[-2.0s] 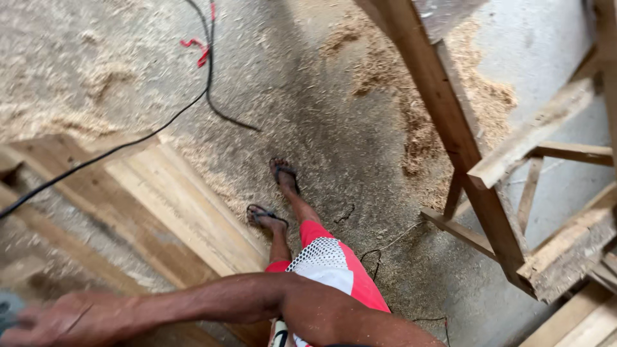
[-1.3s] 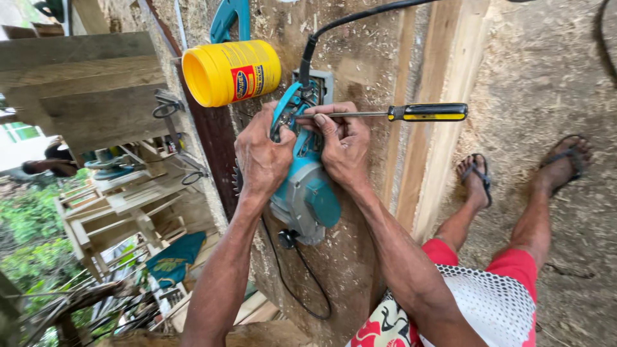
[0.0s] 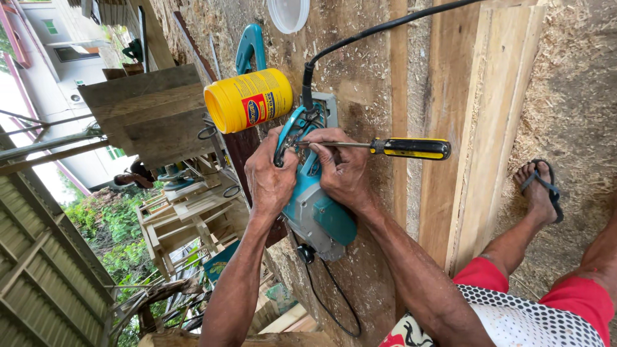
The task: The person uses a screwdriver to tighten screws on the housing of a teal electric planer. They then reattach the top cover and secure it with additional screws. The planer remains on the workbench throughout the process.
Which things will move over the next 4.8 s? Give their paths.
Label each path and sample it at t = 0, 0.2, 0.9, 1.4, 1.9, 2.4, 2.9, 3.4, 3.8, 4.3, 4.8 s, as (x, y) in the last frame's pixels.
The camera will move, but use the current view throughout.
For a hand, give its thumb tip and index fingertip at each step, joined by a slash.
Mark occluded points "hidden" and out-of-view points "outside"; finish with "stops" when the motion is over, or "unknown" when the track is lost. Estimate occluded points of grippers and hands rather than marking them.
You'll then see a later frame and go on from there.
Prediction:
black and yellow screwdriver: (378, 147) (368, 151) (353, 117) (337, 91) (349, 138) (422, 173) (375, 186) stops
right hand: (315, 144)/(310, 138) (313, 145)/(309, 140) (347, 191)/(353, 181) (343, 145)/(336, 134) (366, 129)/(347, 119) (433, 196)/(434, 170) (384, 207)/(389, 184) (386, 205)/(390, 183) (384, 207)/(389, 184) (387, 205)/(391, 183) (391, 207)/(387, 180)

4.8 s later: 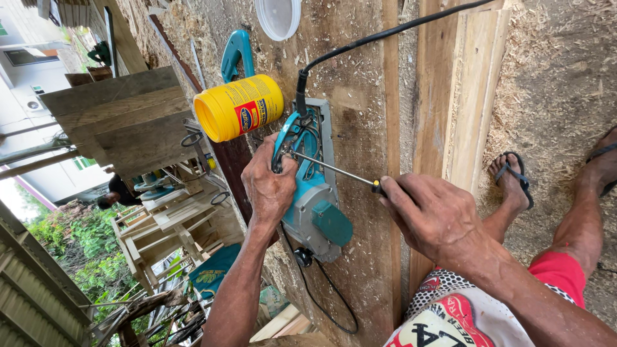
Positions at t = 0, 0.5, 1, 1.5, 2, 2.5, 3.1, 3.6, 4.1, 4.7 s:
black and yellow screwdriver: (372, 184) (374, 187) (378, 183) (372, 180) (372, 182) (367, 183) (352, 173) (353, 176) (352, 164) (358, 169)
left hand: (286, 159)/(281, 134) (285, 157)/(281, 133) (287, 159)/(280, 134) (286, 159)/(280, 133) (285, 159)/(279, 132) (285, 158)/(280, 133) (282, 158)/(278, 132) (285, 151)/(281, 143) (289, 142)/(282, 138) (287, 145)/(281, 143)
right hand: (389, 207)/(385, 181) (400, 212)/(381, 192) (394, 202)/(389, 183) (391, 200)/(382, 182) (392, 202)/(381, 184) (376, 200)/(371, 178) (384, 200)/(363, 173) (388, 204)/(364, 176) (389, 193)/(367, 167) (393, 198)/(366, 173)

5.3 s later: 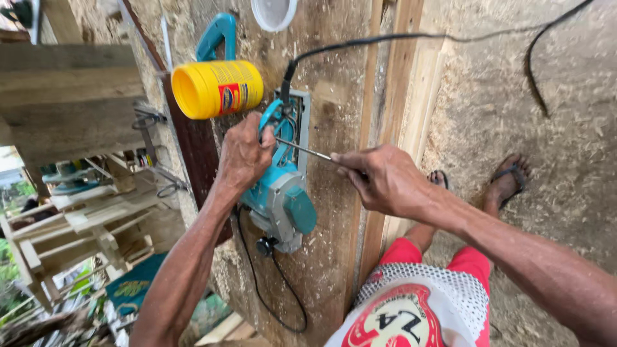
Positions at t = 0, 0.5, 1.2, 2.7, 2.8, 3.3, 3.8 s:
black and yellow screwdriver: (331, 159) (358, 111) (295, 34) (305, 29) stops
black power cord: (381, 38) (381, 38) (381, 38) (386, 64) (377, 70) (395, 55) (385, 54)
left hand: (268, 129)/(262, 125) (275, 139)/(256, 120) (270, 142)/(258, 121) (277, 154)/(265, 142) (282, 151)/(264, 129) (516, 113)/(506, 72) (558, 70)/(572, 25)
right hand: (346, 172)/(333, 160) (369, 133)/(364, 117) (301, 27)/(289, 25) (485, 86)/(486, 74) (487, 104)/(499, 74) (513, 68)/(499, 65) outside

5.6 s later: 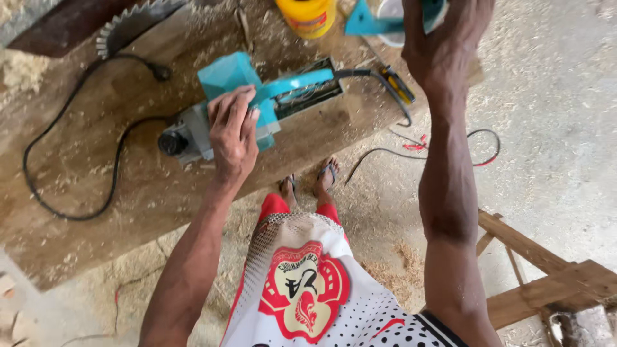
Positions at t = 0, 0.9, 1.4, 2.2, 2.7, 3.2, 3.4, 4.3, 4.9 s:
teal electric planer: (246, 108) (240, 116) (245, 117) (264, 122) (264, 122) (251, 107) (253, 104) (254, 105) (264, 110)
teal plastic handle cover: (393, 19) (286, 91) (289, 96) (308, 104) (318, 172) (307, 164) (306, 161) (305, 160) (304, 153)
left hand: (251, 111)/(251, 95) (254, 111)/(253, 99) (252, 117)/(252, 106) (276, 123)/(277, 113) (275, 193)/(281, 186) (287, 94)/(315, 56) (295, 85)/(320, 57) (263, 100)/(307, 64) (258, 105)/(298, 63)
right hand: (411, 6)/outside (314, 94)/(326, 77) (312, 98)/(322, 80) (336, 102)/(350, 81) (350, 158)/(353, 154) (343, 154)/(344, 148) (342, 151)/(345, 144) (338, 153)/(343, 145) (339, 147)/(342, 140)

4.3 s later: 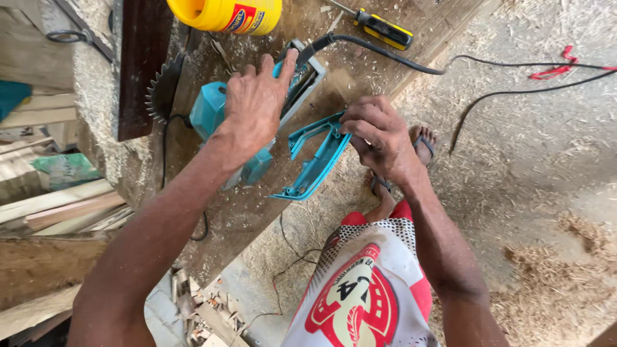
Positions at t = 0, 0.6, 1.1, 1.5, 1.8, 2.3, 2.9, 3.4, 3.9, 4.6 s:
teal electric planer: (249, 120) (249, 125) (241, 124) (235, 126) (230, 127) (222, 130) (237, 126) (245, 126) (244, 127) (240, 126)
teal plastic handle cover: (316, 158) (309, 152) (292, 145) (276, 187) (260, 182) (262, 157) (276, 94) (273, 94) (263, 100) (263, 95)
left hand: (264, 109)/(289, 51) (247, 120)/(258, 62) (288, 192)/(275, 154) (261, 202)/(258, 186) (244, 196)/(241, 181) (247, 174)/(235, 158) (268, 113)/(255, 98) (261, 116)/(247, 99) (243, 128)/(228, 112) (245, 126)/(229, 113)
right hand: (350, 139)/(345, 130) (346, 132)/(341, 125) (318, 137)/(309, 118) (273, 121)/(270, 113) (273, 120)/(271, 114) (341, 101)/(334, 90) (309, 77)/(308, 58) (299, 86)/(305, 64) (296, 90)/(298, 62) (299, 90)/(297, 57)

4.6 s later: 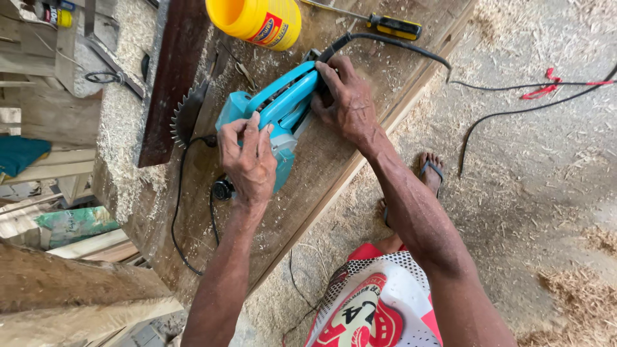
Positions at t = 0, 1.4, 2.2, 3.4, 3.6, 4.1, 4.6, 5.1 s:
teal plastic handle cover: (287, 98) (292, 98) (293, 96) (288, 105) (291, 104) (292, 94) (295, 96) (302, 100)
left hand: (270, 128)/(257, 112) (268, 128)/(255, 121) (285, 118)/(264, 85) (284, 134)/(282, 86) (282, 132)/(284, 93) (284, 120)/(274, 92) (280, 117)/(272, 98) (290, 125)/(286, 109)
right hand: (318, 97)/(317, 63) (326, 90)/(321, 58) (325, 91)/(318, 58) (309, 108)/(300, 72) (316, 104)/(301, 72) (313, 95)/(310, 59) (317, 96)/(313, 65) (321, 99)/(319, 71)

